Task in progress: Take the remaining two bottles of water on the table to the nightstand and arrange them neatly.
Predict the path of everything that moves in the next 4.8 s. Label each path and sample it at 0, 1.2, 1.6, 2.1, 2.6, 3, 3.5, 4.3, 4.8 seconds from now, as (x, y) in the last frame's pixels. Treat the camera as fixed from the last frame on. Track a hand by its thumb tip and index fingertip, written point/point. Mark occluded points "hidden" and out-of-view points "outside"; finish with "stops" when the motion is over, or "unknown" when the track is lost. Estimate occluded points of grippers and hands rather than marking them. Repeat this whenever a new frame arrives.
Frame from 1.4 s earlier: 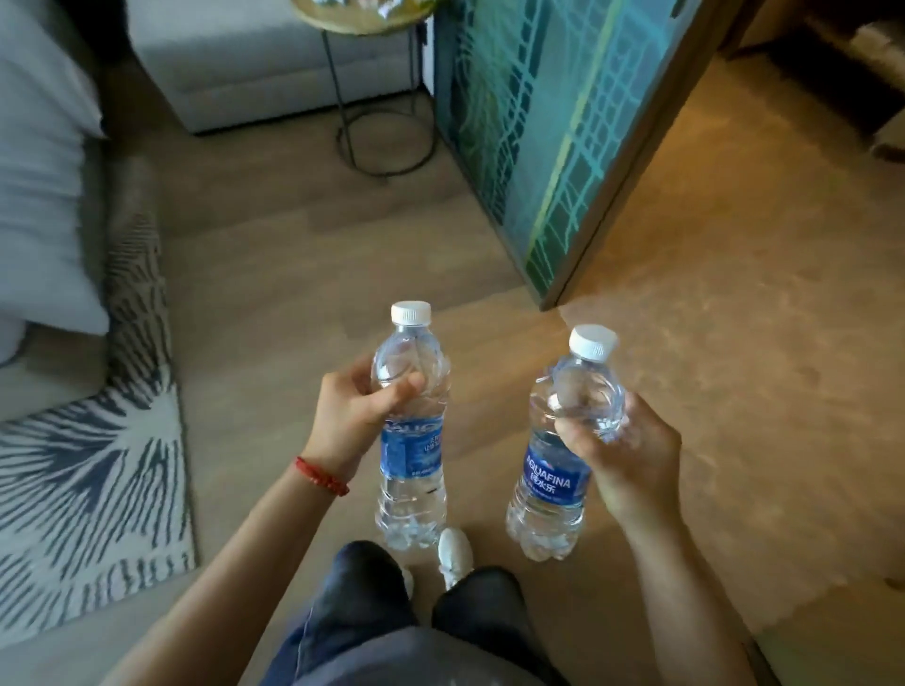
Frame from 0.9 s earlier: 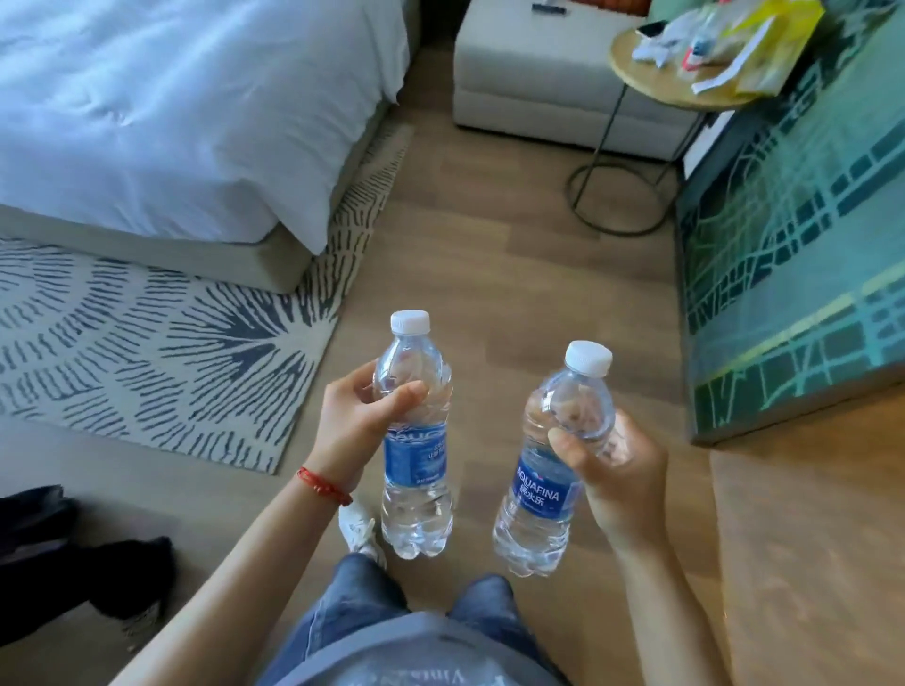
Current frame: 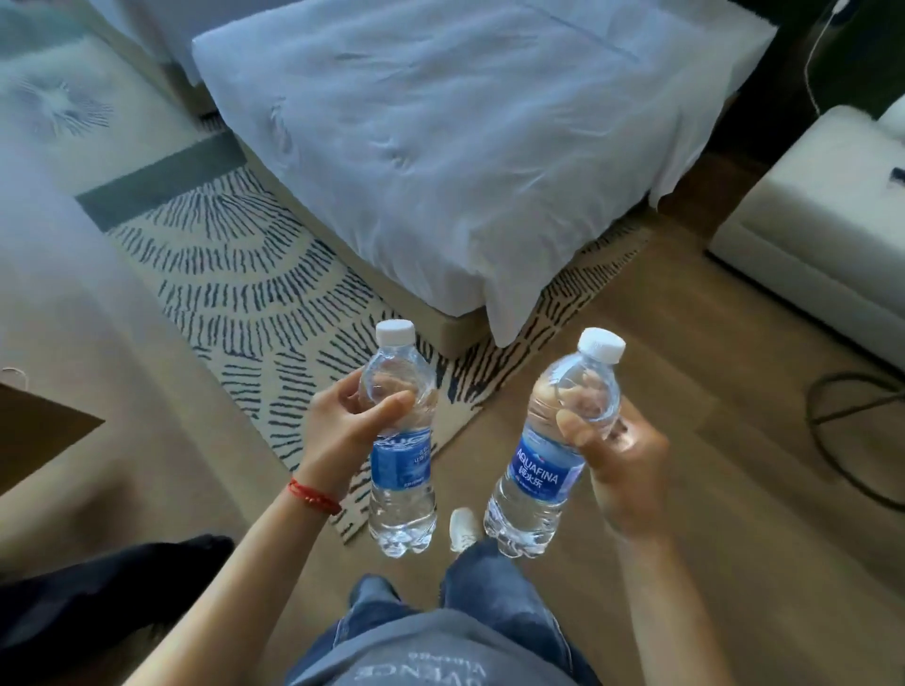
clear water bottle with blue label: (402, 444) (91, 112) (27, 19) outside outside outside outside outside outside
clear water bottle with blue label: (553, 447) (172, 71) outside outside outside outside outside outside outside
left hand: (418, 398)/(408, 379) (85, 81)/(94, 94) outside/(26, 13) outside outside outside outside outside outside
right hand: (559, 420)/(563, 392) (164, 56)/(174, 52) outside outside outside outside outside outside outside

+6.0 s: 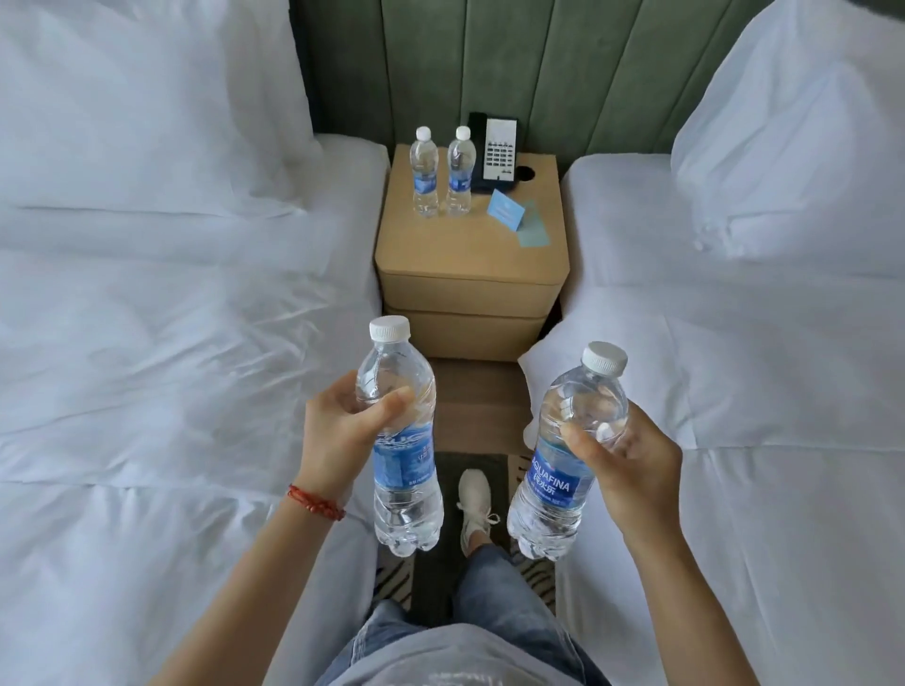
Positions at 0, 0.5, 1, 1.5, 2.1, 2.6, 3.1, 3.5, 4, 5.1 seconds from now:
clear water bottle with blue label: (402, 443) (429, 219) (416, 157) (420, 171) (425, 194) stops
clear water bottle with blue label: (566, 458) (539, 221) (490, 158) (478, 165) (472, 192) (472, 199) stops
clear water bottle with blue label: (424, 173) (424, 173) (424, 173) (424, 173) (424, 173) (424, 173) (424, 173) (424, 173) (423, 175) (419, 135)
clear water bottle with blue label: (460, 173) (460, 173) (460, 173) (460, 173) (460, 173) (460, 173) (460, 173) (460, 173) (461, 173) (448, 134)
left hand: (412, 393)/(408, 378) (438, 165)/(431, 170) (429, 121)/(420, 121) (435, 155)/(415, 145) (441, 185)/(418, 175) (439, 195)/(420, 180) (439, 153)/(418, 160) (430, 139)/(418, 132) (431, 147)/(421, 139) (423, 111)/(416, 106)
right hand: (565, 430)/(575, 406) (534, 186)/(542, 176) (479, 131)/(494, 124) (463, 157)/(481, 136) (460, 188)/(475, 174) (460, 200)/(475, 181) (461, 153)/(476, 152) (464, 133)/(475, 130) (457, 144)/(463, 139) (446, 110)/(450, 105)

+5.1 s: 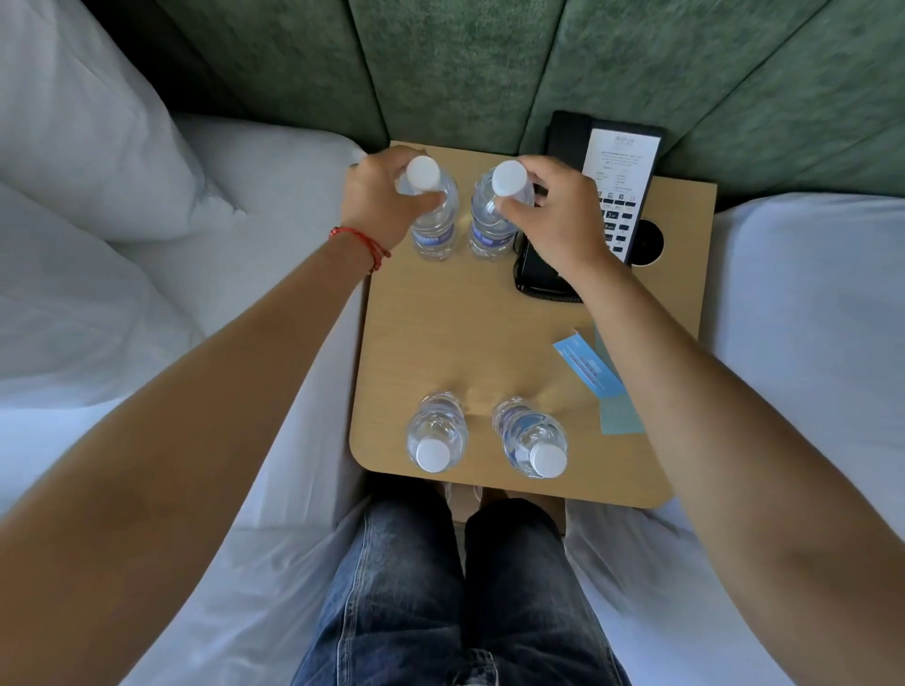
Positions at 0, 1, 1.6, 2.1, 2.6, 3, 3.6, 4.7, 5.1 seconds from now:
clear water bottle with blue label: (437, 430) (437, 430) (437, 430) (437, 430) (437, 430) (437, 430) (437, 433) (417, 312) (426, 240)
clear water bottle with blue label: (529, 436) (529, 436) (529, 436) (529, 436) (529, 436) (529, 436) (530, 438) (511, 307) (502, 260)
clear water bottle with blue label: (431, 211) (432, 210) (445, 183) (446, 174) (445, 173) (444, 163) stops
clear water bottle with blue label: (498, 211) (495, 218) (503, 190) (505, 173) (505, 174) (508, 163) stops
left hand: (438, 196)/(423, 164) (441, 189)/(420, 160) (454, 160)/(443, 131) (455, 151)/(441, 120) (450, 151)/(436, 116) (437, 248)/(427, 224) (451, 436)/(448, 408) (420, 300)/(404, 271) (430, 218)/(419, 195)
right hand: (498, 202)/(510, 168) (492, 205)/(500, 172) (503, 169)/(502, 140) (503, 154)/(508, 117) (496, 157)/(522, 113) (545, 263)/(557, 233) (521, 459)/(532, 419) (510, 302)/(530, 268) (493, 247)/(506, 217)

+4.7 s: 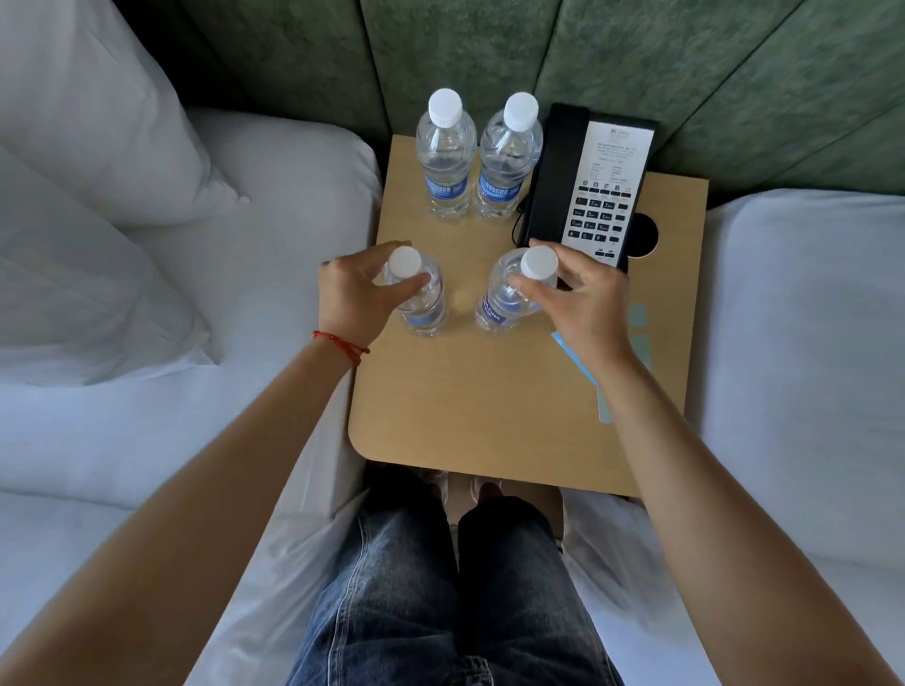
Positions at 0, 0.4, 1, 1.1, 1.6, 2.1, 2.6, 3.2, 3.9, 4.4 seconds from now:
clear water bottle with blue label: (419, 294) (428, 222) (427, 212) (427, 214) (429, 216) (428, 215) (425, 216) (427, 216) (445, 215) (441, 207)
clear water bottle with blue label: (512, 290) (502, 242) (499, 216) (498, 215) (497, 218) (498, 221) (497, 222) (498, 224) (502, 213) (497, 210)
left hand: (424, 275)/(408, 248) (434, 196)/(424, 174) (436, 194)/(427, 158) (441, 197)/(426, 165) (429, 205)/(429, 168) (430, 201)/(428, 170) (437, 187)/(424, 163) (435, 193)/(426, 161) (462, 190)/(445, 165) (454, 185)/(437, 157)
right hand: (512, 277)/(531, 246) (495, 225)/(508, 197) (493, 206)/(508, 171) (492, 200)/(509, 172) (501, 200)/(511, 174) (494, 199)/(507, 176) (486, 200)/(511, 176) (495, 210)/(505, 179) (495, 194)/(505, 170) (489, 192)/(503, 165)

